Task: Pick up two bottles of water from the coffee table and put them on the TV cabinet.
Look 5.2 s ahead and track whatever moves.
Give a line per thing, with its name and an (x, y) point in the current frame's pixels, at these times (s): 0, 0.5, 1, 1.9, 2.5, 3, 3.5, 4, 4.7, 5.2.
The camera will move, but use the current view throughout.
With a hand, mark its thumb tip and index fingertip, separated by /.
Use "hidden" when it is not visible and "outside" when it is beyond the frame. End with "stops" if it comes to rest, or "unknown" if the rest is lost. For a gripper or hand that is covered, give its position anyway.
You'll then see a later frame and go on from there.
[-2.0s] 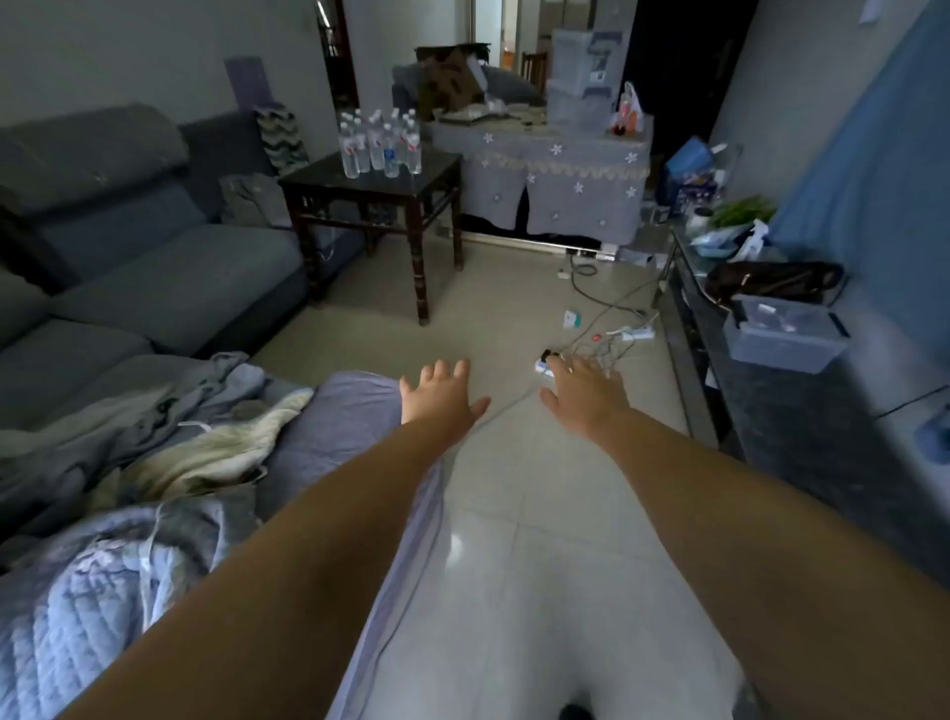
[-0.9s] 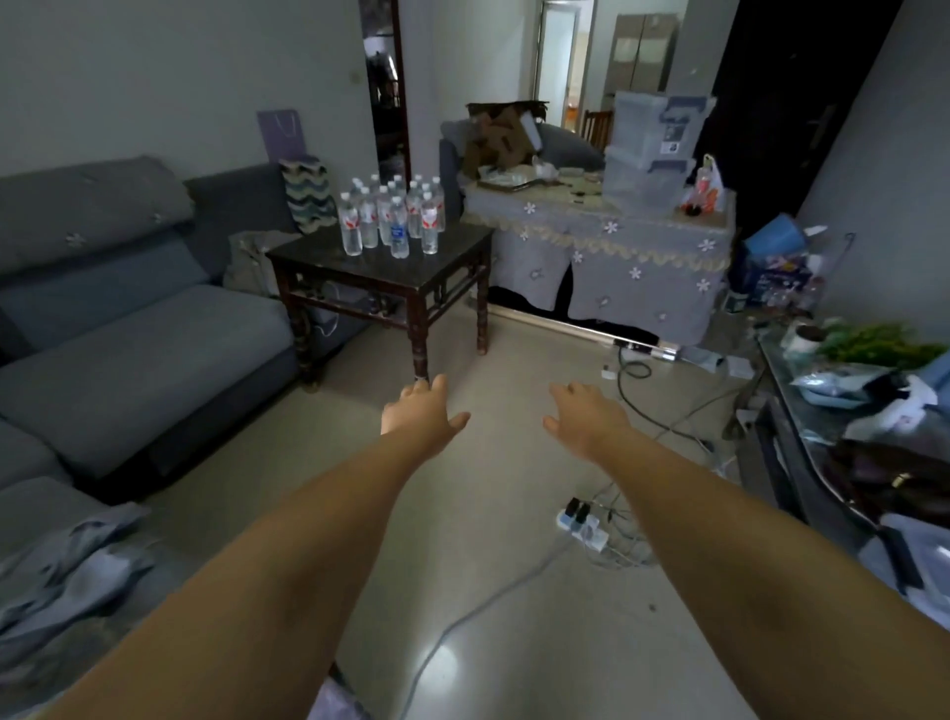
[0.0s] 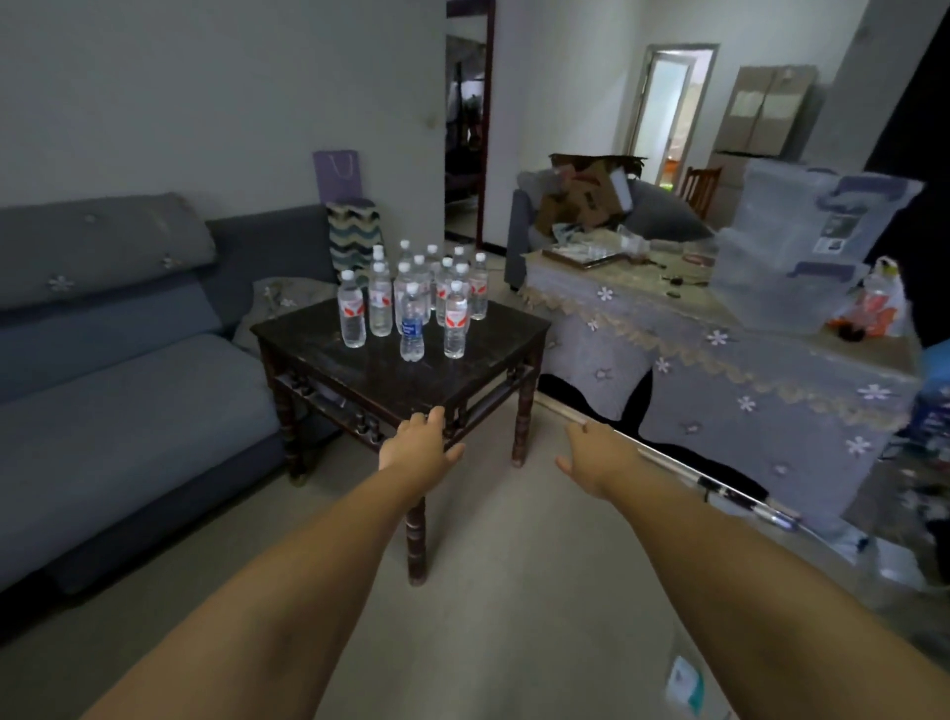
blue-label water bottle: (411, 324) (411, 324) (411, 324) (421, 329) (482, 353) (637, 484) outside hidden hidden hidden
red-label water bottle: (456, 321) (456, 321) (456, 321) (461, 323) (531, 369) (683, 575) outside hidden hidden hidden
left hand: (462, 444)/(437, 411) (426, 336)/(408, 321) (424, 329)/(399, 323) (433, 326)/(417, 328) (494, 359)/(488, 353) (648, 516)/(645, 505) outside unknown
right hand: (554, 455)/(571, 434) (486, 337)/(497, 325) (462, 330)/(478, 316) (451, 329)/(463, 323) (513, 373)/(539, 372) (652, 567)/(707, 600) outside unknown

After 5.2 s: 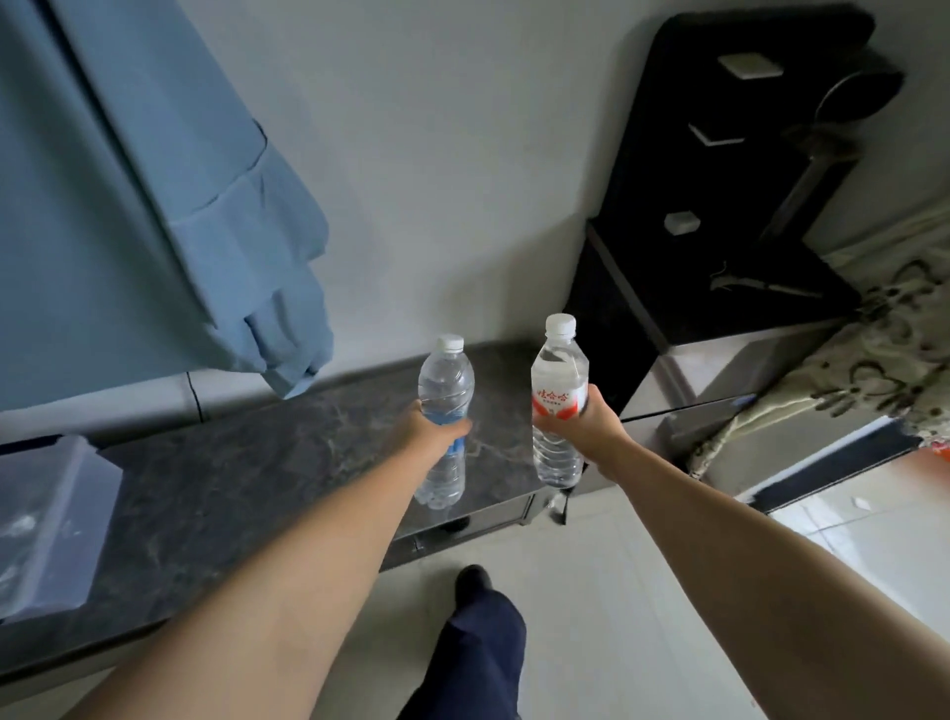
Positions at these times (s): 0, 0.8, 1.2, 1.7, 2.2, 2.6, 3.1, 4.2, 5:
blue-label water bottle: (444, 420) (493, 322) (503, 324) (503, 323) (500, 322) (497, 325) (500, 312) hidden hidden
red-label water bottle: (560, 401) (546, 322) (537, 319) (536, 313) (531, 313) (528, 321) (526, 311) hidden hidden
left hand: (473, 420)/(448, 413) (509, 329)/(504, 328) (519, 327)/(500, 320) (521, 332)/(499, 317) (515, 328)/(495, 318) (511, 336)/(496, 320) (503, 322)/(476, 315) outside unknown
right hand: (528, 420)/(553, 400) (528, 328)/(544, 324) (516, 326)/(534, 317) (521, 335)/(542, 317) (513, 325)/(528, 312) (511, 335)/(526, 319) (530, 331)/(545, 312) outside unknown

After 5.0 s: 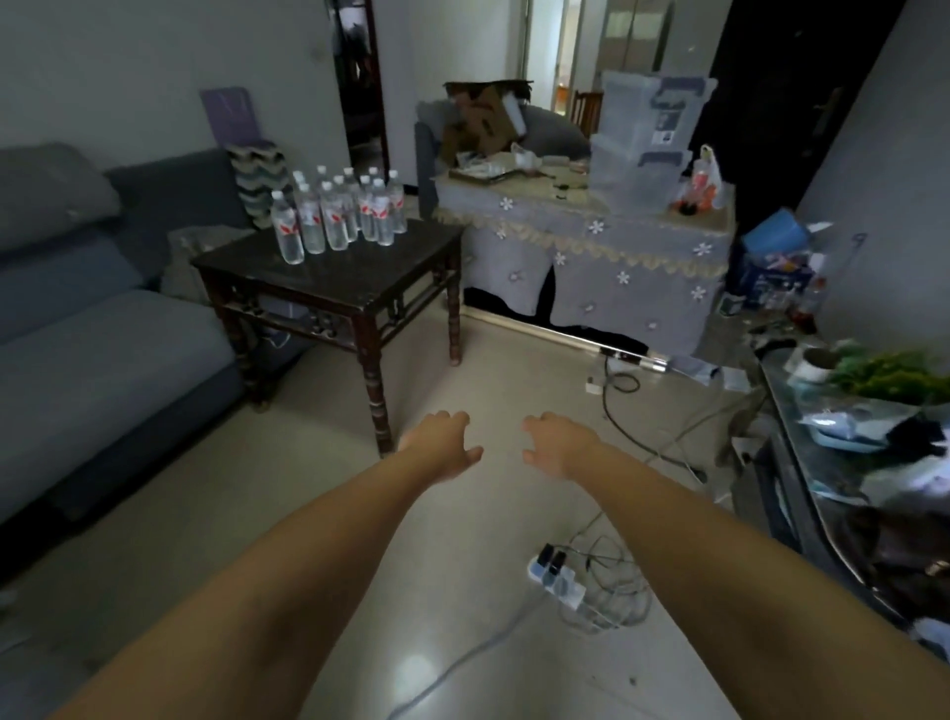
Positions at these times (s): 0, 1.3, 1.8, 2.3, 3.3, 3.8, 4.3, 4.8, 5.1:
red-label water bottle: (287, 229) (287, 229) (287, 229) (286, 231) (306, 241) (401, 251) (490, 297) (571, 462) (647, 640)
red-label water bottle: (310, 220) (310, 220) (310, 220) (308, 221) (342, 246) (446, 258) (514, 335) (570, 556) outside
left hand: (481, 450)/(462, 424) (366, 241)/(352, 241) (325, 238)/(311, 241) (300, 231)/(278, 227) (316, 234)/(299, 238) (412, 246)/(400, 246) (495, 304)/(498, 298) (575, 492)/(596, 474) (651, 695)/(685, 660)
right hand: (522, 450)/(528, 424) (388, 239)/(390, 238) (338, 233)/(336, 228) (292, 208)/(308, 193) (330, 241)/(339, 234) (430, 253)/(447, 250) (500, 319)/(530, 333) (564, 523)/(595, 572) outside

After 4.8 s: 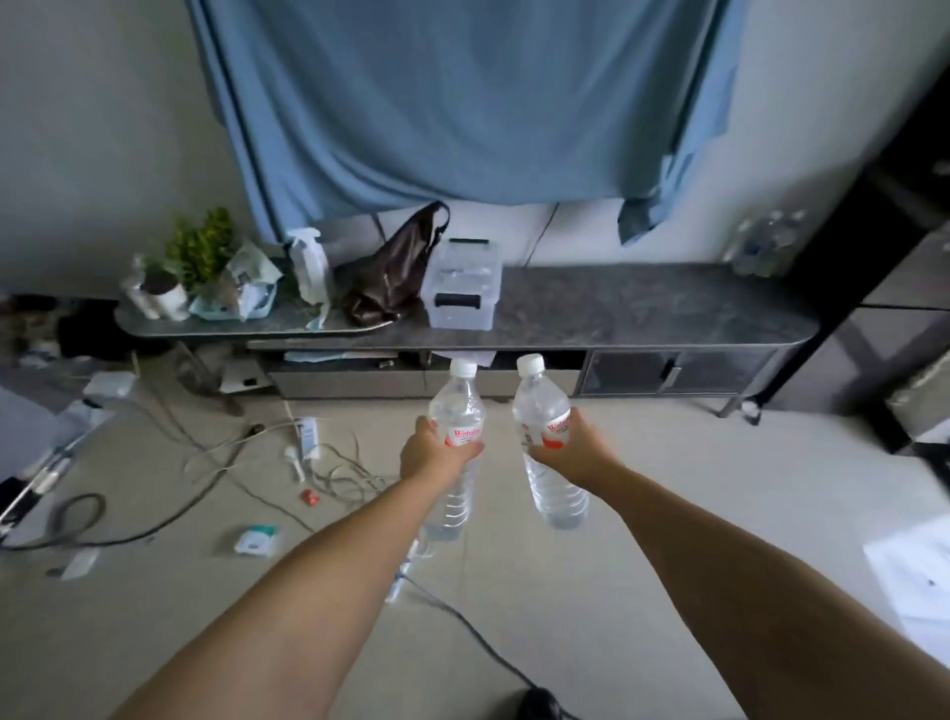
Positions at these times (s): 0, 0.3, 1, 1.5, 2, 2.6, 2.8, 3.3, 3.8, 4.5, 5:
red-label water bottle: (454, 445) (602, 375) (717, 245) (753, 225) (739, 226) (726, 236) (730, 239) (757, 209) (757, 209) hidden hidden
red-label water bottle: (549, 441) (688, 387) (782, 264) (809, 227) (761, 236) (746, 245) (749, 239) (771, 212) (771, 212) hidden hidden
left hand: (494, 436)/(451, 426) (634, 372)/(592, 362) (740, 249)/(708, 241) (771, 225)/(746, 225) (748, 233)/(746, 224) (738, 242)/(732, 238) (745, 243)/(718, 237) (761, 192)/(740, 181) (717, 196)/(699, 180) (620, 374)/(577, 373) (427, 535)/(371, 565)
right hand: (530, 443)/(555, 420) (668, 384)/(691, 375) (762, 259)/(789, 263) (796, 223)/(813, 227) (750, 238)/(761, 238) (735, 247)/(751, 249) (742, 244)/(756, 245) (778, 197)/(778, 193) (728, 189)/(715, 185) (608, 321)/(581, 317) (397, 474)/(361, 473)

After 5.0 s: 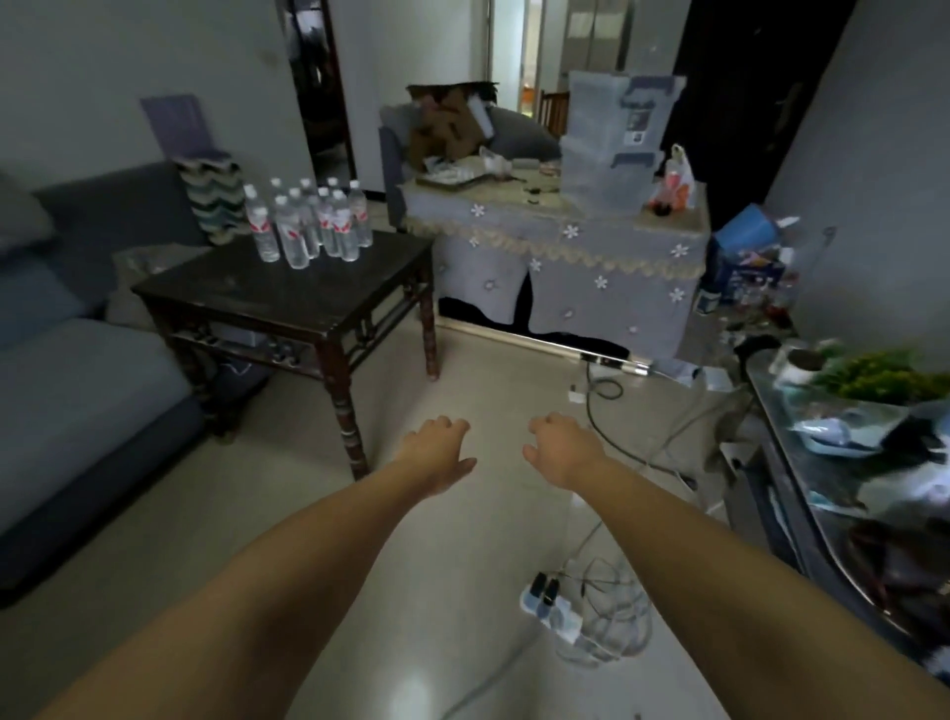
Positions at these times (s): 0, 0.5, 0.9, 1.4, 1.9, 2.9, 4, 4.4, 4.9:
red-label water bottle: (344, 227) (344, 227) (344, 227) (344, 227) (344, 227) (352, 230) (462, 232) (516, 260) (551, 374)
red-label water bottle: (361, 215) (361, 215) (361, 215) (361, 215) (361, 215) (372, 218) (491, 233) (533, 269) (541, 403)
left hand: (475, 462)/(465, 428) (432, 352)/(419, 336) (398, 280)/(386, 273) (378, 247)/(366, 243) (363, 224)/(342, 230) (364, 228)/(346, 231) (470, 234)/(468, 233) (522, 262)/(523, 264) (552, 385)/(568, 383)
right hand: (525, 447)/(535, 432) (471, 346)/(477, 340) (435, 275)/(442, 274) (406, 238)/(412, 240) (387, 226)/(393, 228) (363, 220)/(372, 219) (483, 236)/(490, 235) (525, 274)/(536, 269) (538, 405)/(556, 409)

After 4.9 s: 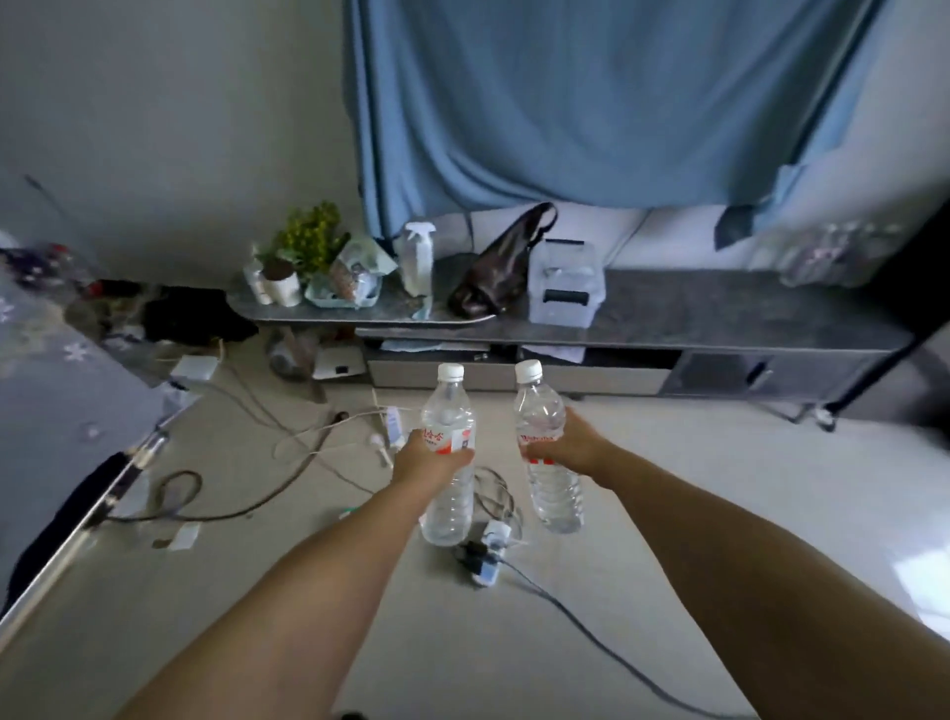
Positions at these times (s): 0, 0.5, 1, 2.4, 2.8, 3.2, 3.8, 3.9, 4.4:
red-label water bottle: (447, 453) (707, 432) (824, 346) (942, 230) (915, 237) (885, 250) (905, 237) stops
red-label water bottle: (545, 447) (814, 472) (923, 377) outside (947, 245) (909, 254) (923, 244) stops
left hand: (478, 447)/(445, 439) (733, 442)/(698, 421) (839, 364)/(808, 351) (945, 249)/(912, 250) (908, 262)/(884, 260) (880, 272)/(859, 268) (883, 268)/(861, 254) (892, 256)/(870, 241) (872, 206)/(846, 193)
right hand: (530, 458)/(530, 437) (780, 471)/(791, 455) (887, 388)/(893, 373) outside (921, 258)/(933, 261) (881, 267)/(888, 267) (895, 262)/(918, 258) (906, 248)/(926, 239) (886, 210)/(867, 205)

